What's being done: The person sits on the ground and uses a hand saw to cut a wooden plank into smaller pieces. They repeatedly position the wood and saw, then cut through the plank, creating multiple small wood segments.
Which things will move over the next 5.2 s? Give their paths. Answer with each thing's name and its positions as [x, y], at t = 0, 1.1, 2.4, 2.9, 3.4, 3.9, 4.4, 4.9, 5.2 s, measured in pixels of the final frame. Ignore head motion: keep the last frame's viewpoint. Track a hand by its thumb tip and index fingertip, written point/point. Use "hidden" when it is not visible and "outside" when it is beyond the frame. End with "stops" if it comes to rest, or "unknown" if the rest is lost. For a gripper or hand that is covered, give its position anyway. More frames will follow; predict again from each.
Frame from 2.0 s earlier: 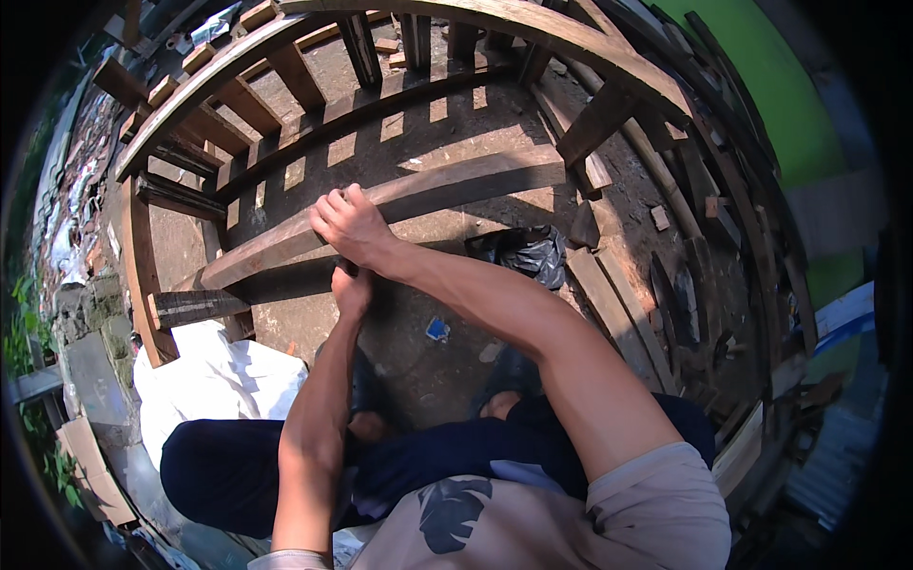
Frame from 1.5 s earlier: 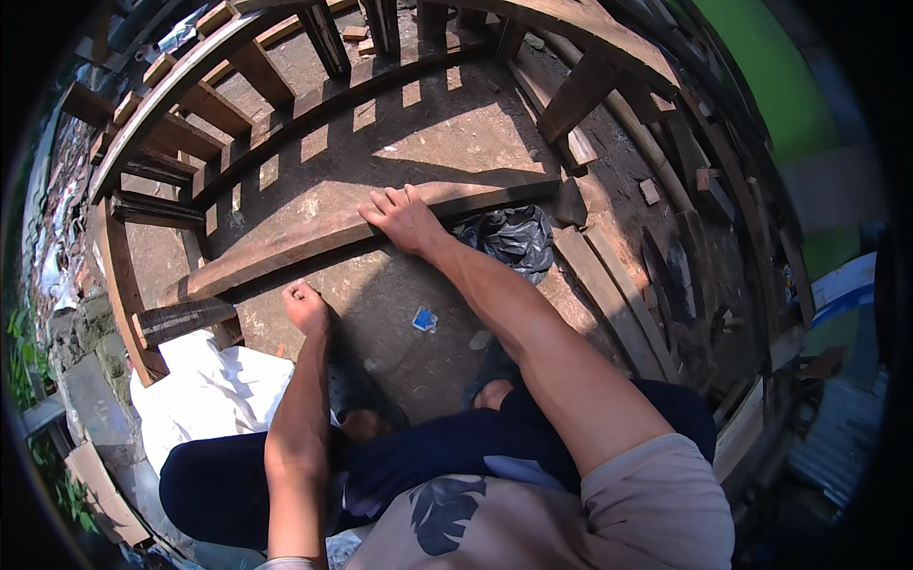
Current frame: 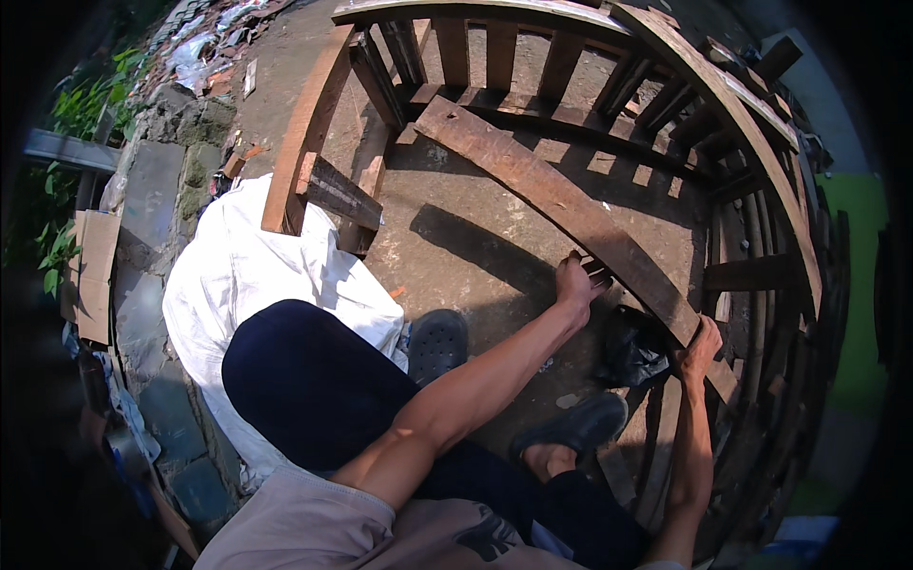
long wooden plank: [585, 221] [580, 245] [599, 247] [681, 394] outside outside [735, 556] [753, 488] [773, 464]
left hand: [575, 252]/[590, 251] [604, 280]/[619, 282] [582, 254]/[598, 263] [510, 338]/[506, 365] outside outside outside/[665, 566] [681, 369]/[674, 368] [665, 340]/[646, 335]
right hand: [680, 342]/[702, 313] [692, 368]/[712, 338] [685, 363]/[708, 324] [689, 429]/[707, 395] outside outside/[757, 562] outside/[772, 541] [758, 500]/[764, 473] [769, 473]/[771, 458]

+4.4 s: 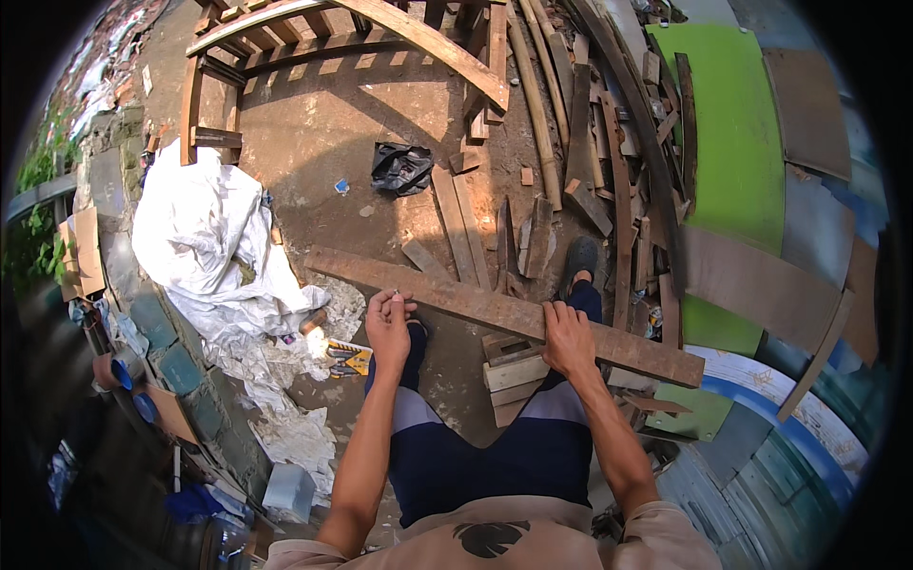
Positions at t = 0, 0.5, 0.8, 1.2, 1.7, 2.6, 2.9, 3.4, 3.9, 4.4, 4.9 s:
long wooden plank: [502, 312] [554, 274] [571, 253] [547, 242] [522, 249] [460, 261] [445, 267] [436, 258] [437, 258] [442, 250] [438, 248]
hand saw with wooden handle: [508, 256] [508, 256] [508, 256] [508, 256] [508, 256] [508, 256] [508, 256] [508, 256] [501, 260] [511, 265] [532, 313]
left hand: [397, 293]/[397, 290] [459, 180]/[456, 181] [439, 161]/[426, 161] [496, 231]/[483, 232] [471, 272]/[467, 244] [407, 291]/[402, 263] [395, 295]/[391, 265] [391, 276]/[388, 261] [470, 267]/[456, 240] [486, 252]/[472, 227] [487, 249]/[471, 222]
right hand: [549, 344]/[546, 305] [569, 288]/[563, 260] [570, 261]/[564, 245] [553, 247]/[545, 236] [533, 255]/[523, 240] [565, 243]/[571, 211] [546, 249]/[546, 233] [537, 249]/[546, 241] [506, 301]/[515, 294] [532, 294]/[529, 289] [564, 333]/[558, 333]

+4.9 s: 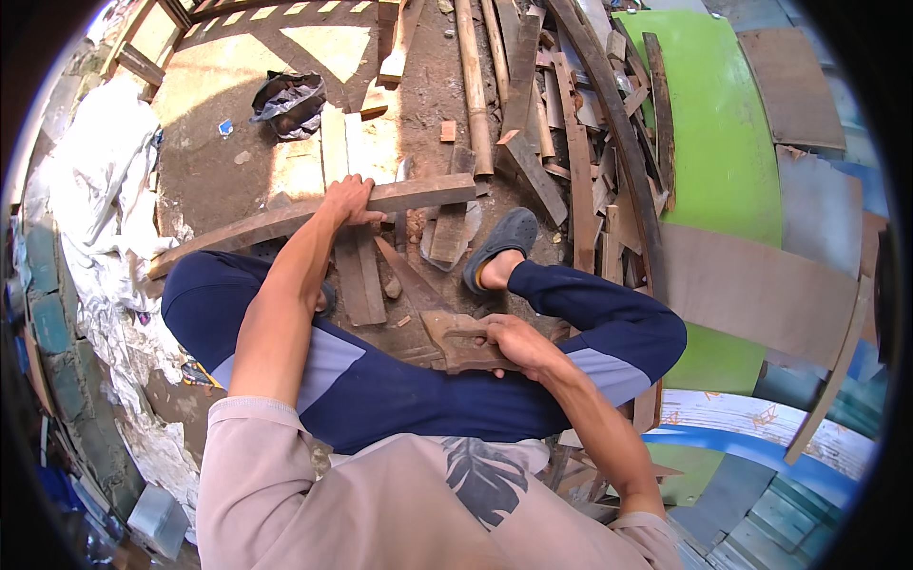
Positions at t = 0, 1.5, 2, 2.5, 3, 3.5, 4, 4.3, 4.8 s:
long wooden plank: [317, 214] [320, 213] [313, 250] [335, 276] [321, 270] [316, 265] [313, 263] [326, 272] [332, 276]
hand saw with wooden handle: [435, 309] [551, 147] [559, 178] [545, 173] [534, 177] [543, 188] [554, 196] [560, 212] [576, 213]
left hand: [383, 220]/[367, 186] [377, 227]/[369, 185] [371, 262]/[367, 224] [377, 281]/[367, 245] [374, 275]/[368, 237] [361, 272]/[362, 230] [356, 270]/[354, 227] [391, 273]/[386, 228] [441, 226]/[406, 233]
right hand: [484, 336]/[474, 339] [604, 194]/[600, 180] [603, 203]/[604, 187] [594, 199]/[591, 181] [590, 205]/[587, 188] [597, 215]/[593, 198] [600, 229]/[597, 209] [603, 247]/[597, 228] [613, 251]/[610, 234]

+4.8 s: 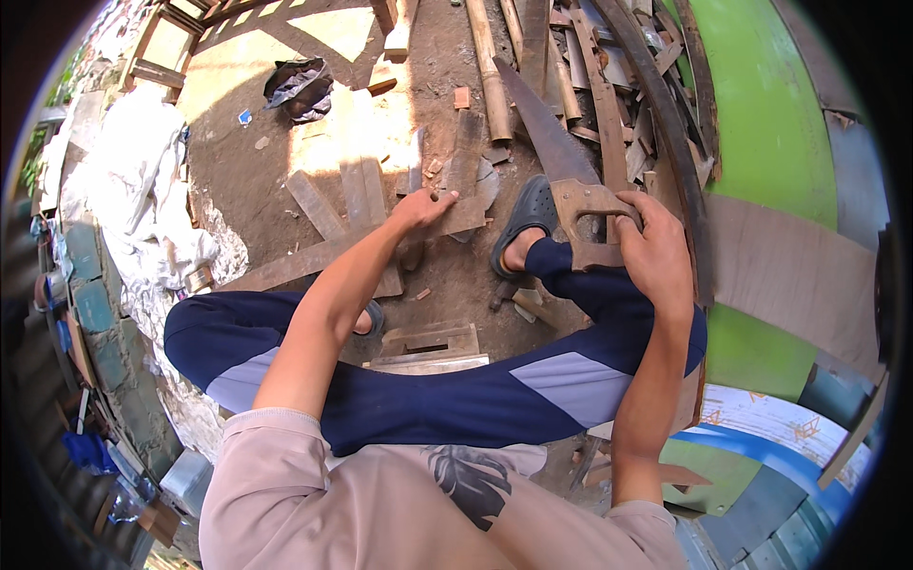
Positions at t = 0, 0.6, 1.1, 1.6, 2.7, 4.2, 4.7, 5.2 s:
long wooden plank: [347, 249] [352, 251] [352, 251] [343, 222] [371, 202] [277, 279] [318, 265] [323, 257]
hand saw with wooden handle: [566, 168] [570, 159] [570, 161] [580, 157] [579, 147] [535, 135] [533, 144] [532, 159]
short dark wooden block: [464, 168] [464, 168] [464, 168] [464, 168] [469, 201] stops
left hand: [458, 197]/[428, 204] [480, 194]/[444, 204] [472, 232]/[439, 188] [429, 204]/[428, 162] [474, 162]/[443, 136] [391, 251]/[400, 208] [412, 250]/[426, 213] [401, 250]/[413, 206]
right hand: [627, 217]/[625, 197] [628, 209]/[626, 185] [632, 210]/[628, 188] [638, 206]/[634, 185] [638, 198]/[634, 178] [608, 176]/[607, 151] [602, 179]/[600, 159] [597, 193]/[593, 172]

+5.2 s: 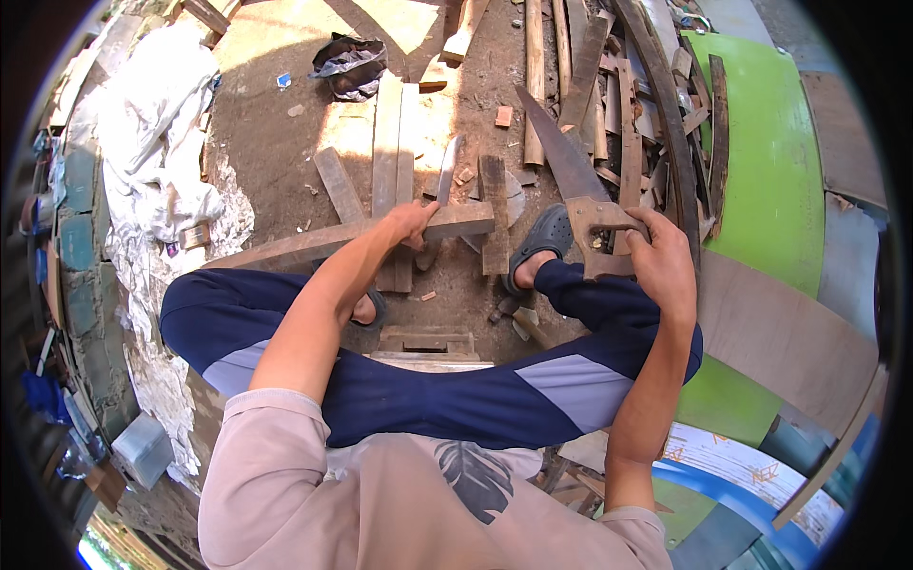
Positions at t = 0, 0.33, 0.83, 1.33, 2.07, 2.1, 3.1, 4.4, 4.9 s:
hand saw with wooden handle: [582, 191] [579, 192] [569, 172] [558, 271] [582, 223] [580, 218] [577, 201] [574, 208] [572, 206]
machete with wooden handle: [442, 195] [442, 195] [442, 195] [442, 195] [442, 195] [442, 195] [419, 182] [405, 173] [405, 173]
left hand: [415, 248]/[435, 208] [416, 246]/[436, 205] [416, 236]/[417, 208] [419, 243]/[422, 212] [447, 193]/[434, 184] [446, 188]/[433, 180] [422, 169]/[418, 168] [411, 203]/[413, 202] [439, 207]/[424, 203]
right hand: [633, 232]/[631, 214] [632, 233]/[630, 215] [610, 223]/[608, 202] [532, 317]/[537, 309] [563, 288]/[570, 265] [560, 285]/[568, 263] [557, 265]/[568, 241] [553, 268]/[564, 250] [550, 271]/[559, 258]

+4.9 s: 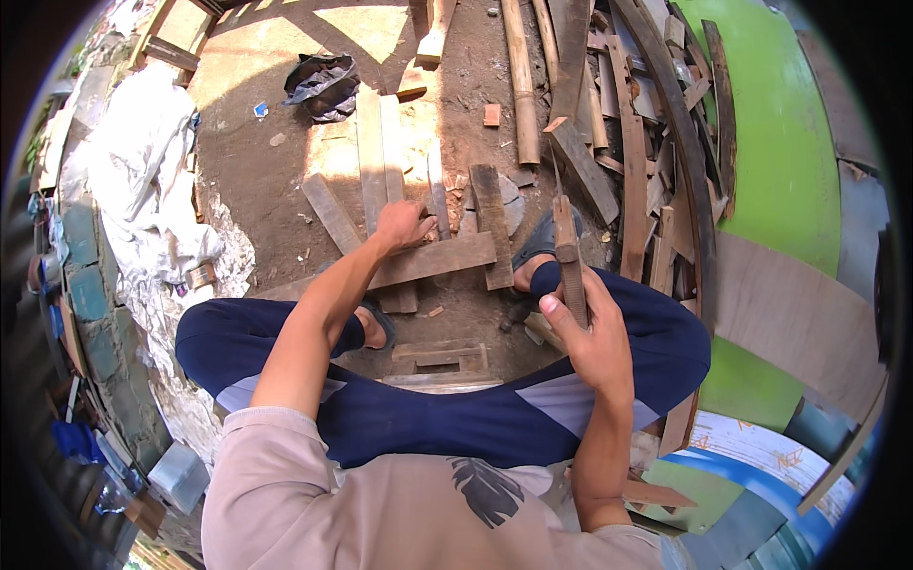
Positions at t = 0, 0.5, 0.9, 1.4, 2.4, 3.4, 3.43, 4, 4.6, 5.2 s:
long wooden plank: [357, 274] [357, 274] [357, 274] [357, 274] [357, 274] [360, 268] [360, 264] [347, 260] [346, 250] [343, 252]
machete with wooden handle: [439, 207] [441, 203] [438, 204] [438, 204] [428, 205] [420, 216] stops
small wooden offcut: hidden hidden hidden [427, 164] [471, 129] stops
left hand: [435, 220]/[419, 217] [445, 228]/[431, 227] [433, 211]/[415, 206] [439, 173]/[422, 173] [431, 213]/[434, 202] [405, 263]/[419, 228] [404, 258]/[418, 225] [414, 269]/[432, 224] [408, 262]/[436, 222] [400, 254]/[419, 214]
right hand: [543, 302]/[555, 282] [547, 302]/[557, 289] [553, 308]/[563, 282] [550, 300]/[563, 274] [547, 294]/[558, 269] [553, 289]/[558, 283] [553, 288]/[558, 284] [545, 283]/[550, 283] stops

